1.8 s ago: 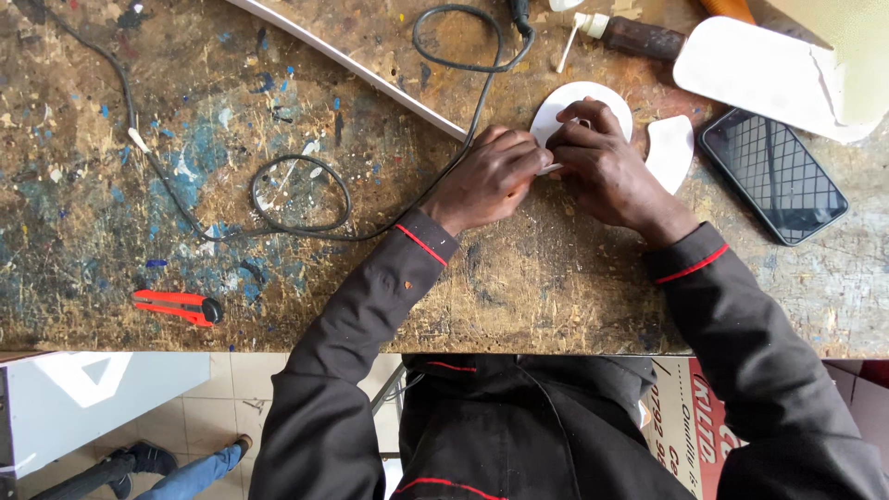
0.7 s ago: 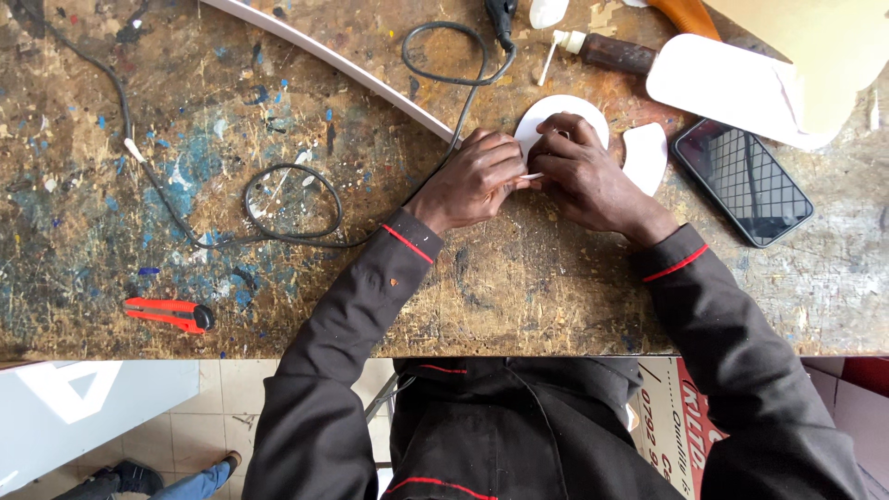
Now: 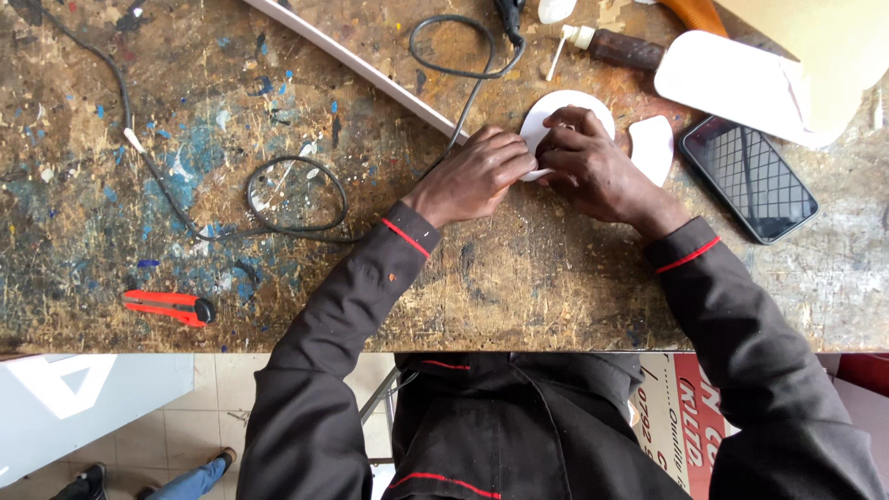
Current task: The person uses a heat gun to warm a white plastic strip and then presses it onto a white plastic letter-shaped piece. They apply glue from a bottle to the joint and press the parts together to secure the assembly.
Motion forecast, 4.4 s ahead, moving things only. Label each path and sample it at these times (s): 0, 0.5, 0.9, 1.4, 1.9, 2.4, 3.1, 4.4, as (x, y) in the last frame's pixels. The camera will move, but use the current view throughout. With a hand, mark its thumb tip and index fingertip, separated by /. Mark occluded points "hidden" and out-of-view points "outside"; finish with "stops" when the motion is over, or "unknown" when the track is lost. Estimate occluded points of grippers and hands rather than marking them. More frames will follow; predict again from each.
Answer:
long white plastic strip: (378, 78) (380, 75) (382, 75) (339, 92) (347, 88) (351, 90) (348, 92) (338, 82)
right hand: (539, 179)/(538, 173) (544, 175)/(543, 173) (546, 175)/(542, 172) (547, 184)/(545, 181) (542, 191)/(541, 185) (548, 186)/(546, 185) (563, 179)/(545, 174) (539, 189)/(540, 180)

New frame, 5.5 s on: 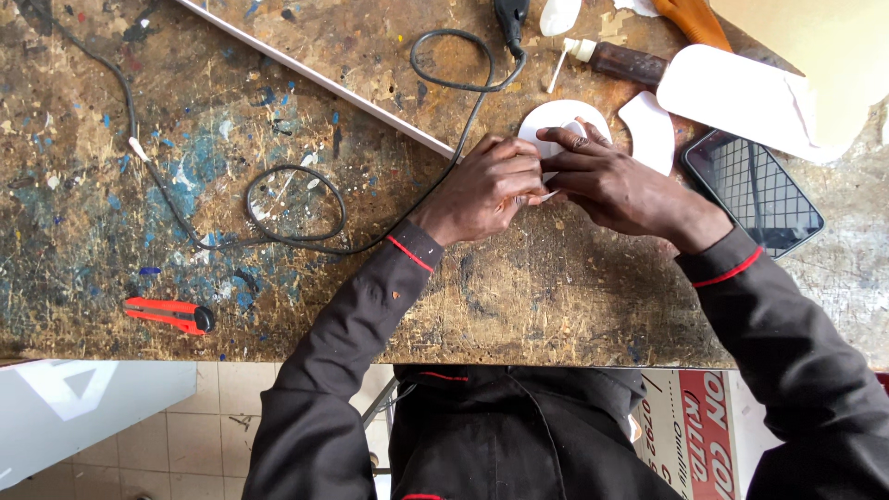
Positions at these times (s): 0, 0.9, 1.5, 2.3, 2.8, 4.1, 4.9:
long white plastic strip: (350, 97) (345, 83) (365, 100) (376, 103) (380, 100) (372, 96) (266, 63)
white plastic letter S: (604, 136) (606, 136) (600, 135) (602, 136) (606, 143) (609, 144) (592, 166)
black corded heating tongs: (511, 17) (511, 17) (511, 17) (511, 17) (511, 17) hidden outside
left hand: (540, 193)/(540, 194) (551, 201)/(538, 194) (544, 194)/(540, 194) (541, 199)/(547, 189) (517, 184)/(530, 188) (526, 189)/(540, 185) (520, 197)/(512, 188)
right hand: (561, 200)/(552, 197) (559, 199)/(547, 197) (551, 193)/(545, 190) (561, 191)/(560, 192) (549, 194)/(546, 182) (545, 197)/(549, 187) (535, 59)/(496, 37)

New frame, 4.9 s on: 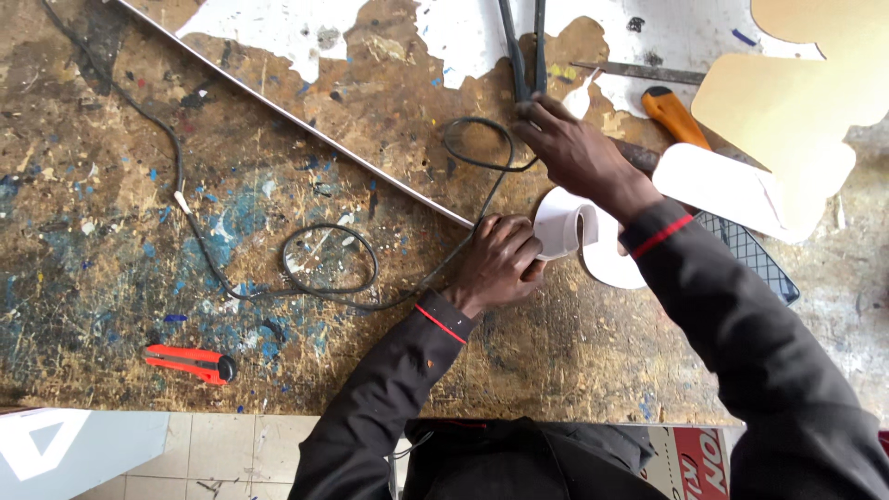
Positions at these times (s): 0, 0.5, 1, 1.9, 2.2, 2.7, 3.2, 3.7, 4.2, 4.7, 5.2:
long white plastic strip: (326, 140) (313, 135) (362, 158) (390, 136) (393, 142) (392, 141) (385, 149) (376, 146) stops
white plastic letter S: (604, 239) (598, 238) (606, 224) (604, 162) (604, 167) (602, 160) (606, 170) (609, 172) (611, 175) (606, 164) (606, 166)
black corded heating tongs: (526, 76) (523, 69) (546, 78) (605, 102) (616, 152) (607, 156) (592, 160) (597, 145) (600, 103) (593, 106) (588, 113)
left hand: (540, 263)/(533, 255) (532, 257)/(528, 251) (542, 245)/(542, 227) (547, 204)/(557, 182) (546, 205)/(558, 183) (541, 197)/(561, 184) (539, 206)/(560, 190) (546, 209)/(560, 198) (535, 216)/(565, 187) (546, 202)/(566, 178) (541, 206)/(564, 181)
right hand: (553, 149)/(521, 130) (507, 113)/(485, 81) unknown

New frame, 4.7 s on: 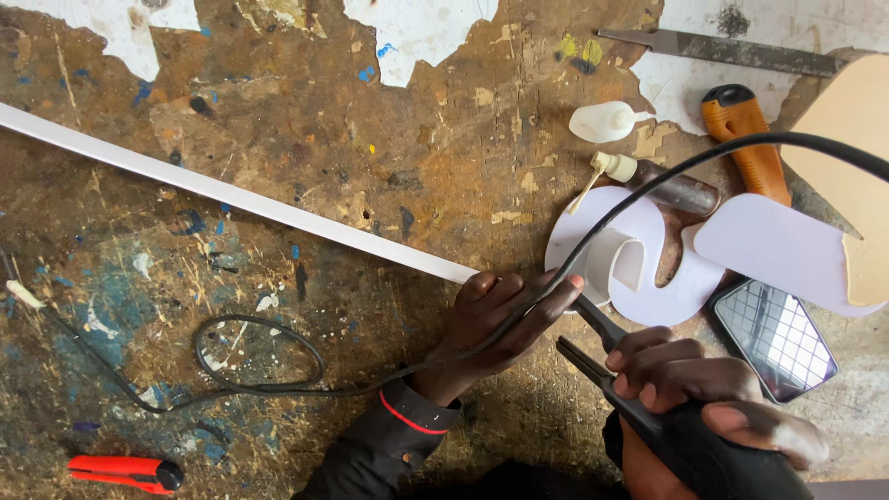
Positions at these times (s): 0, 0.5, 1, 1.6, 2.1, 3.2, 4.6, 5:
long white plastic strip: (278, 211) (283, 211) (271, 205) (224, 193) (195, 205) (196, 198) (192, 195) (210, 196)
black corded heating tongs: (678, 428) (664, 413) (660, 428) (686, 470) (697, 477) (699, 498) (692, 463) (699, 488)
left hand: (545, 296)/(578, 278) (537, 295)/(573, 272) (540, 293)/(573, 270) (546, 303)/(571, 270) (557, 295)/(577, 270) (558, 297)/(571, 274) (553, 303)/(564, 286) (518, 315)/(573, 285)
right hand: (692, 432)/(720, 421) (707, 430)/(702, 411) (699, 463)/(673, 414) outside/(696, 413) outside/(691, 407) outside/(700, 426) outside/(698, 403) outside/(685, 416)

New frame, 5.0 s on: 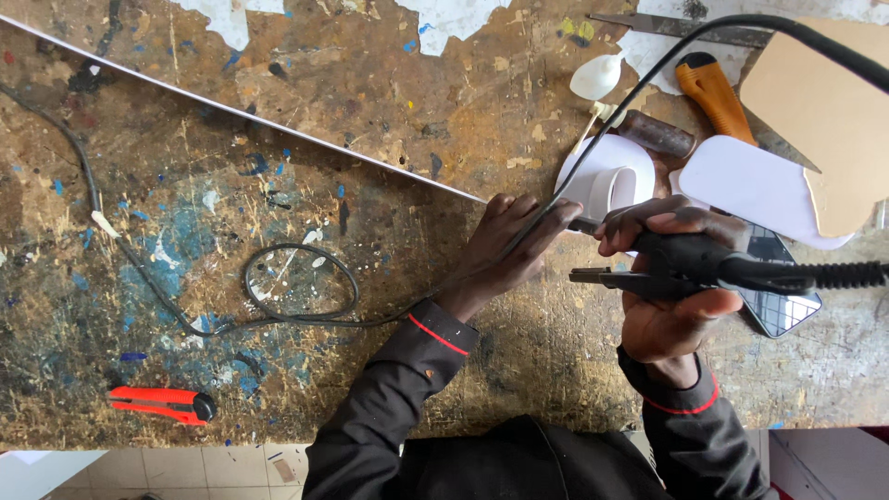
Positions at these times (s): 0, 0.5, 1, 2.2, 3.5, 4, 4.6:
long white plastic strip: (285, 129) (288, 131) (291, 131) (297, 119) (299, 112) stops
white plastic letter S: (635, 183) (636, 175) (636, 176) (633, 168) (629, 163) (628, 162) (632, 182)
black corded heating tongs: (671, 262) (667, 256) (668, 254) (682, 252) (660, 255) (687, 243) (691, 250)
left hand: (528, 255)/(576, 210) (532, 240)/(576, 201) (537, 231)/(569, 204) (558, 223)/(576, 191) (550, 215)/(576, 203) (538, 219)/(588, 192) (546, 229)/(589, 193)
right hand: (730, 304)/(660, 229) (714, 290)/(643, 222) (717, 285)/(648, 219) (732, 285)/(660, 214) (709, 293)/(626, 219) (759, 284)/(679, 207) (757, 292)/(695, 210)

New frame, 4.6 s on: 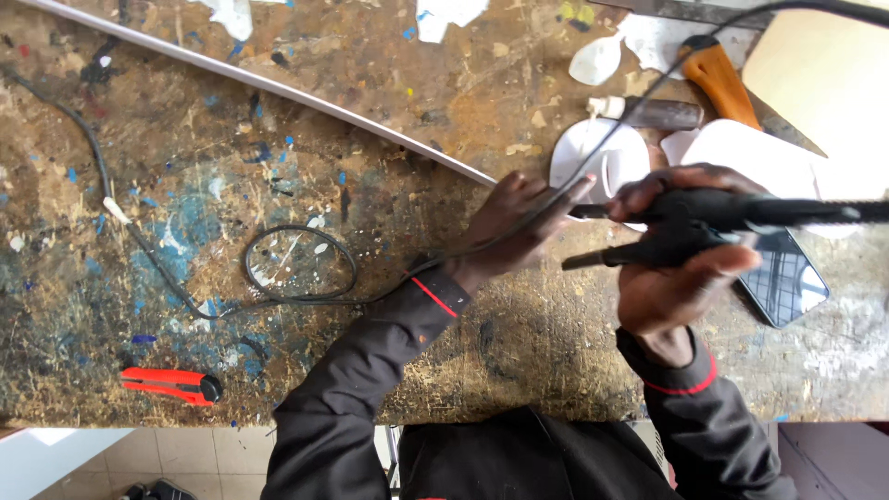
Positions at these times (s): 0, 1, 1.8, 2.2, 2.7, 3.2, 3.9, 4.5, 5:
black corded heating tongs: (681, 224) (660, 236) (663, 233) (675, 235) (664, 234) (678, 243) (709, 243) (690, 259) (707, 241)
left hand: (545, 213)/(587, 175) (576, 215)/(592, 182) (570, 215)/(592, 181) (572, 217)/(593, 183) (574, 215)/(595, 181) (576, 218)/(597, 185) (576, 210)/(598, 196) (586, 214)/(600, 195) (570, 210)/(612, 182)
right hand: (743, 263)/(687, 185) (718, 280)/(679, 202) (719, 273)/(673, 198) (734, 272)/(685, 198) (720, 273)/(669, 202) (738, 279)/(676, 204) (774, 285)/(711, 203) (744, 300)/(686, 220) (774, 278)/(697, 198)

